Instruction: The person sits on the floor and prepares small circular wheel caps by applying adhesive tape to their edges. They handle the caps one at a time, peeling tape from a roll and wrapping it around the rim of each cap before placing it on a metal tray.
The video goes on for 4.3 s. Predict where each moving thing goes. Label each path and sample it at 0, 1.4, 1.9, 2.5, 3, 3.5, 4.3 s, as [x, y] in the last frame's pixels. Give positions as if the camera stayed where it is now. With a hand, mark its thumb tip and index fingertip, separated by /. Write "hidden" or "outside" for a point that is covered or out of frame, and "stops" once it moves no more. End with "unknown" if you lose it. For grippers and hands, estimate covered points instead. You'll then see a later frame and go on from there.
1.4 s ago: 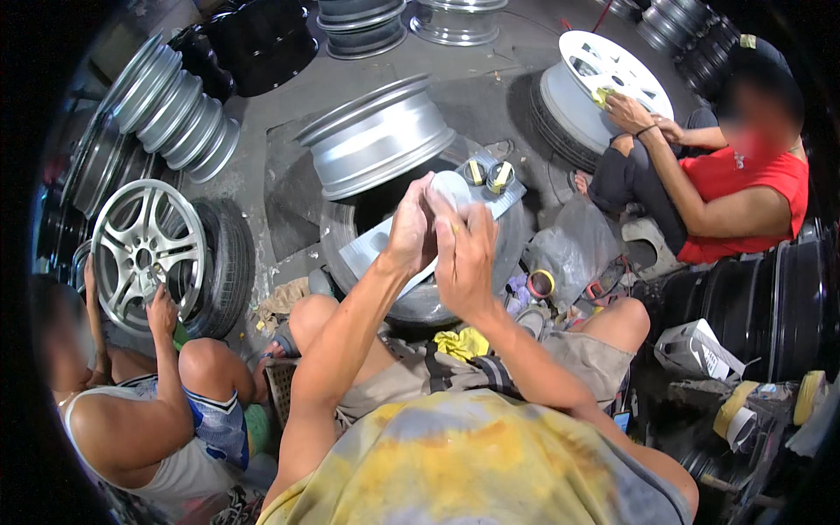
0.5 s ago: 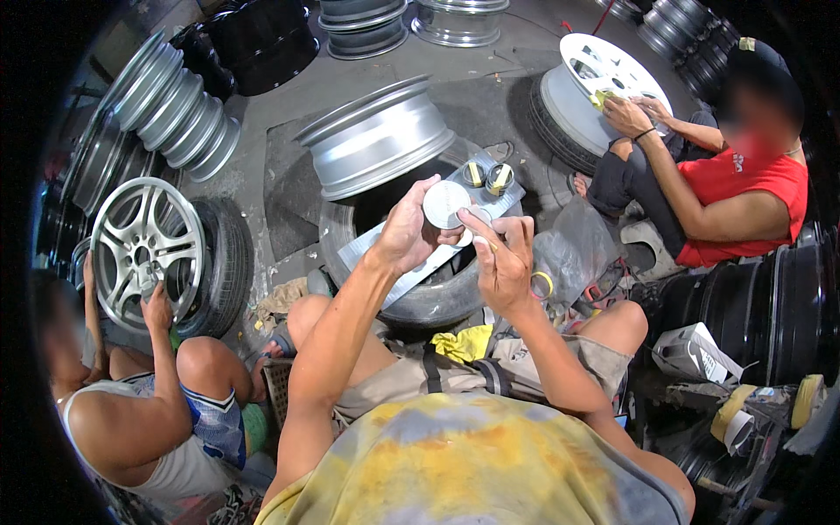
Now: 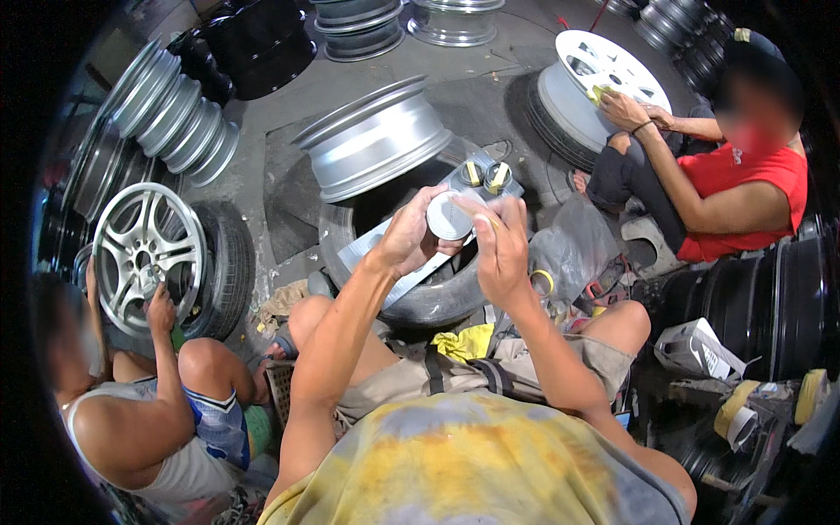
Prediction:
round silver wheel cap: [450, 215] hidden [407, 252] stops
round silver wheel cap: hidden [436, 223] [427, 224] [455, 227] [431, 257] [435, 270] [440, 293]
small folded piece of sandpaper: [465, 205] [566, 220] [536, 237] [494, 224] [446, 255] [441, 272] [456, 288]
left hand: [439, 183]/[464, 208] [434, 237]/[417, 236] [427, 240]/[422, 215] [456, 218]/[455, 219] [414, 245]/[436, 242] [410, 253]/[430, 250] [416, 273]/[436, 275]
right hand: [480, 220]/[462, 201] [563, 225]/[562, 215] [537, 239]/[534, 231] [494, 233]/[490, 213] [444, 266]/[440, 245] [441, 281]/[438, 265] [458, 293]/[453, 282]

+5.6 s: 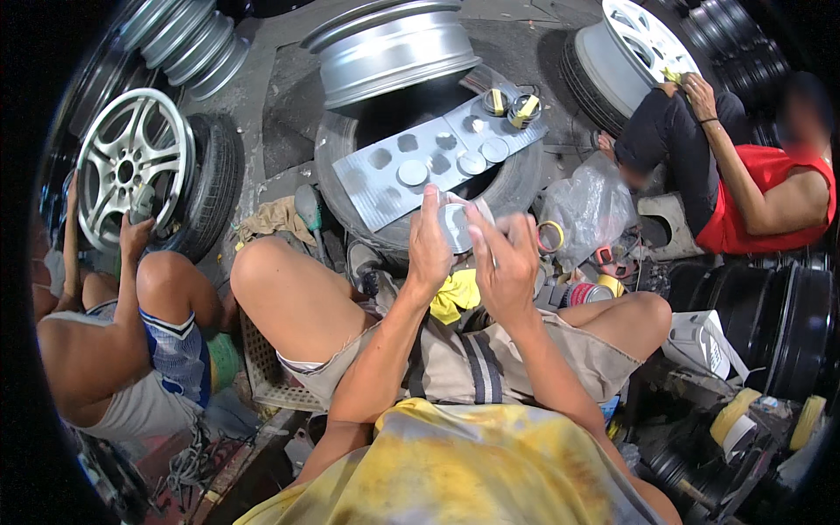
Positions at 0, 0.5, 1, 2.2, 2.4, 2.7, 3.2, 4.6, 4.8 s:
round silver wheel cap: [454, 227] [456, 223] [459, 241] [465, 242] [463, 234] [500, 227] [498, 227] [494, 235] [492, 231]
small folded piece of sandpaper: [478, 214] [479, 235] [482, 244] [489, 240] [488, 251] [525, 219] [511, 223] stops
left hand: [417, 189]/[469, 213] [418, 190]/[469, 211] [437, 185]/[479, 221] [448, 188]/[483, 224] [472, 212]/[474, 216] [497, 237]/[488, 224] [497, 239]/[493, 226] [496, 245]/[490, 236] [495, 247]/[487, 238]
right hand: [473, 235]/[475, 207] [472, 249]/[474, 224] [479, 262]/[475, 237] [488, 257]/[490, 235] [495, 264]/[493, 247] [533, 232]/[531, 215] [520, 223]/[503, 216] [513, 244]/[515, 223] [514, 241]/[515, 220]

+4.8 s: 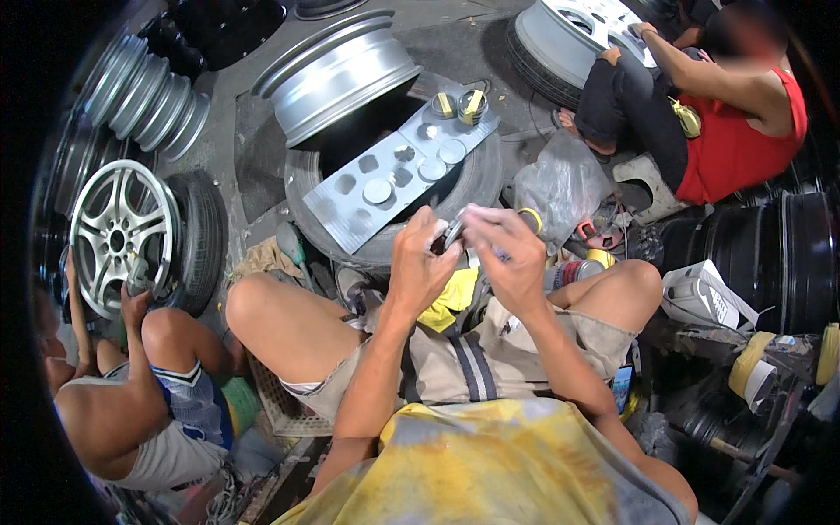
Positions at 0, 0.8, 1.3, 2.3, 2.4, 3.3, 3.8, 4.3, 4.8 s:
round silver wheel cap: [453, 231] [456, 226] [461, 228] [431, 235] [426, 234] [428, 242] [432, 251] [442, 249] [434, 240]
small folded piece of sandpaper: [470, 217] [475, 212] [483, 229] [449, 232] [440, 252] [441, 234] [458, 252] [439, 255] [439, 262]
left hand: [459, 246]/[449, 239] [459, 238]/[450, 235] [469, 236]/[459, 226] [414, 207]/[439, 217] [401, 211]/[431, 216] [403, 208]/[430, 218] [412, 205]/[445, 222] [408, 205]/[453, 231] [405, 205]/[438, 215]
right hand: [474, 236]/[469, 215] [478, 223]/[472, 209] [493, 217]/[473, 214] [451, 250]/[448, 221] [440, 274]/[435, 248] [445, 257]/[440, 230] [460, 276]/[454, 250] [442, 272]/[436, 247] [441, 283]/[435, 260]

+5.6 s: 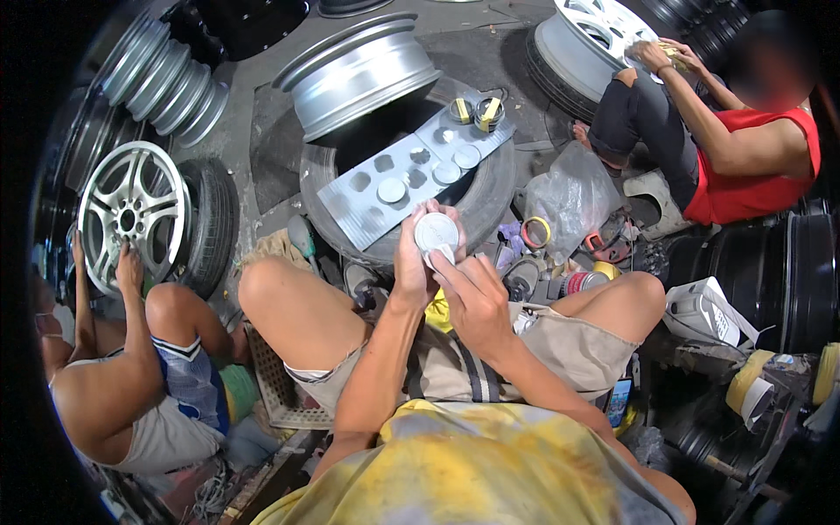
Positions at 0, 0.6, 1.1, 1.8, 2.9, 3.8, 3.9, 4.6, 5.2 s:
round silver wheel cap: [436, 235] [443, 243] [447, 244] [452, 245] [451, 247] [415, 220] [410, 210] [372, 182] [358, 193]
small folded piece of sandpaper: [440, 256] [450, 245] [459, 230] [456, 252] [457, 249] [449, 270] [459, 269] [576, 230] [564, 228]
left hand: [419, 208]/[440, 215] [431, 215]/[447, 224] [430, 215]/[449, 219] [436, 217]/[458, 218] [438, 219]/[460, 220] [393, 198]/[416, 200] [383, 188]/[411, 192] [378, 184]/[377, 170] [438, 173]/[422, 154]
right hand: [442, 267]/[438, 243] [453, 270]/[449, 241] [466, 261]/[462, 235] [459, 270]/[456, 246] [466, 261]/[461, 240] [449, 282]/[444, 271] [462, 275]/[459, 265] [579, 228]/[578, 228] [568, 232]/[570, 237]

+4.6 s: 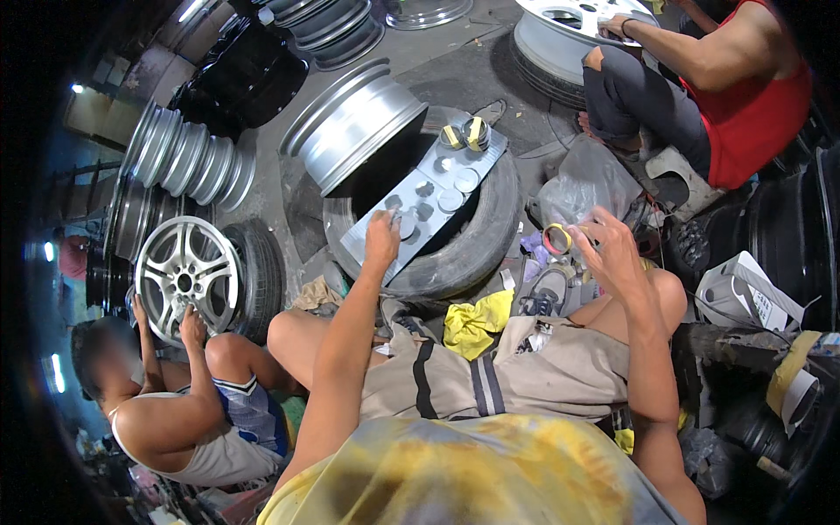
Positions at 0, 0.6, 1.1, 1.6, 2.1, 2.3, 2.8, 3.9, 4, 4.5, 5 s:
round silver wheel cap: [450, 199] [450, 199] [442, 201] [426, 232] [399, 254] [397, 254] [388, 256] [387, 259] [383, 262] [407, 270] [412, 267]
small folded piece of sandpaper: [574, 234] [562, 234] [556, 237] [438, 221] [412, 239] [405, 268] [407, 270] [435, 243] [418, 258] [424, 246] [428, 249]
left hand: [395, 223]/[393, 209] [449, 200]/[431, 186] [450, 213]/[436, 209] [435, 200]/[452, 200] [399, 229]/[411, 231] [398, 228]/[410, 230] [389, 228]/[400, 227] [382, 232]/[395, 232] [384, 233]/[396, 235] [406, 233]/[421, 240] [415, 226]/[430, 236]
right hand: [574, 232]/[577, 231] [565, 238]/[572, 242] [554, 239]/[559, 241] [439, 235]/[436, 214] [412, 266]/[407, 250] [410, 273]/[403, 258] [414, 272]/[408, 254] [437, 264]/[429, 239] [420, 278]/[410, 254] [432, 270]/[421, 243] [434, 276]/[421, 253]

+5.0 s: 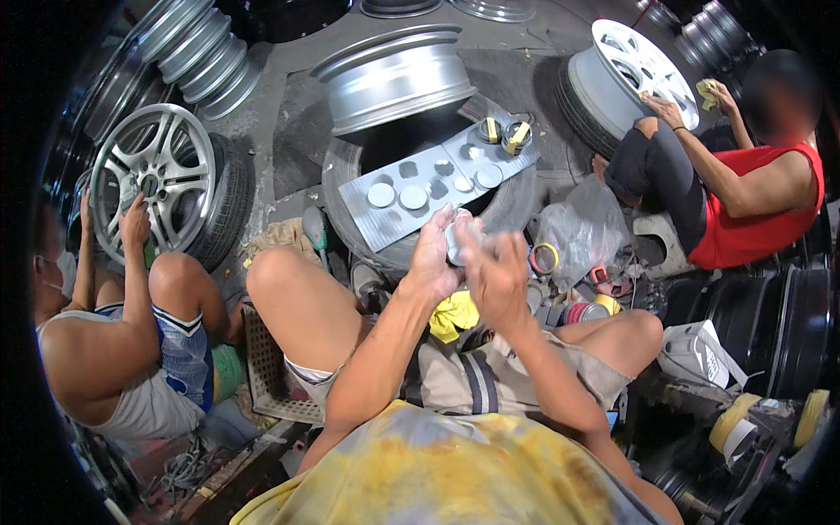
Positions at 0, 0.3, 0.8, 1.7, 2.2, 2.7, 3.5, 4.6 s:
round silver wheel cap: [457, 243] [456, 244] [463, 248] [462, 244] [471, 230] [448, 207] [455, 222] [478, 237]
small folded piece of sandpaper: [467, 230] [464, 221] [465, 239] [487, 231] [504, 243] [526, 233] [471, 239] [474, 247]
left hand: [446, 202]/[460, 216] [448, 202]/[466, 216] [450, 202]/[471, 219] [443, 200]/[455, 222] [441, 195]/[468, 209] [458, 194]/[470, 195] [421, 199]/[462, 210] [435, 198]/[488, 226]
right hand: [463, 258]/[459, 231] [462, 247]/[458, 222] [468, 256]/[461, 238] [472, 263]/[470, 237] [492, 238]/[477, 234] [523, 232]/[518, 229] [468, 254]/[471, 230] [473, 257]/[475, 236]

